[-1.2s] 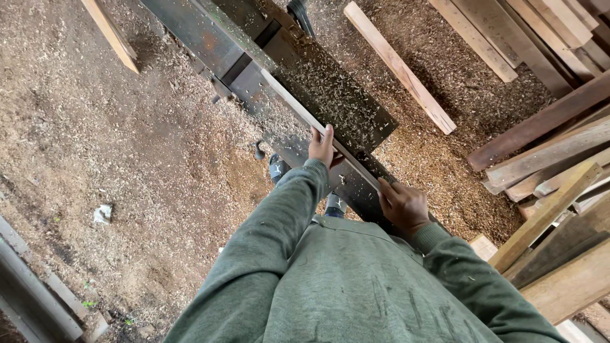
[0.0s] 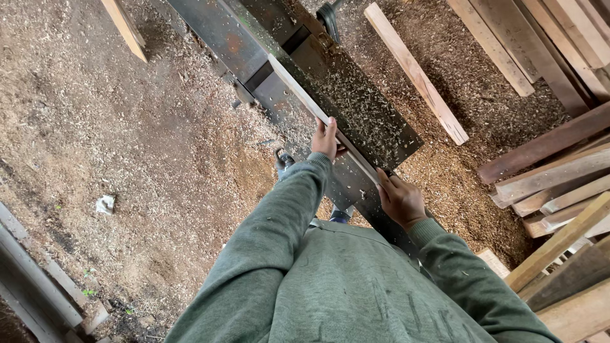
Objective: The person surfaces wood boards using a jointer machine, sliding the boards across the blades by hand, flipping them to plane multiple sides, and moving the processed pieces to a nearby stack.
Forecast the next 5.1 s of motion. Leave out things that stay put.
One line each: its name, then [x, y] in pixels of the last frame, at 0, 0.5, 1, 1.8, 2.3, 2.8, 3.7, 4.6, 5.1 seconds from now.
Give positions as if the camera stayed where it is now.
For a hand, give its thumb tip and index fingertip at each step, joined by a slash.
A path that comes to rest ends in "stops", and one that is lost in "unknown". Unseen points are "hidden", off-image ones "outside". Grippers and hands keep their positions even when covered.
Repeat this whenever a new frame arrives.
thin pale wooden board: [328, 124] [322, 113] [316, 106] [305, 89] [302, 80] [296, 71] [270, 48] [269, 34] [264, 23]
left hand: [332, 119]/[319, 116] [327, 109]/[319, 108] [323, 102]/[309, 100] [312, 85]/[300, 83] [310, 79]/[300, 86] [310, 77]/[296, 78] [293, 66]/[278, 60] [299, 58]/[283, 49] [295, 48]/[276, 41]
right hand: [379, 185]/[377, 170] [374, 177]/[373, 161] [369, 170]/[368, 154] [361, 154]/[358, 139] [358, 147]/[356, 135] [352, 135]/[350, 124] [326, 112]/[323, 96] [328, 105]/[325, 90] [326, 98]/[324, 80]

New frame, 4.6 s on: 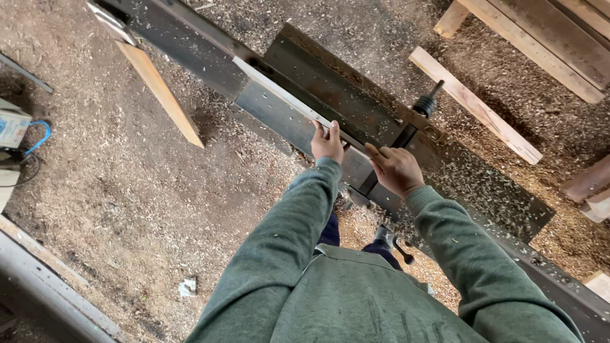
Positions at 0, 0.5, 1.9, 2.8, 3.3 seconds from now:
thin pale wooden board: [305, 111] [300, 103] [296, 95] [288, 85] [272, 75]
left hand: [334, 122]/[317, 117] [329, 116]/[310, 113] [329, 108]/[310, 106] [322, 99]/[301, 95] [308, 91]/[272, 92]
right hand: [371, 158]/[365, 145] [367, 152]/[362, 137] [367, 142]/[362, 127] [362, 135]/[357, 119] [347, 125]/[341, 111]

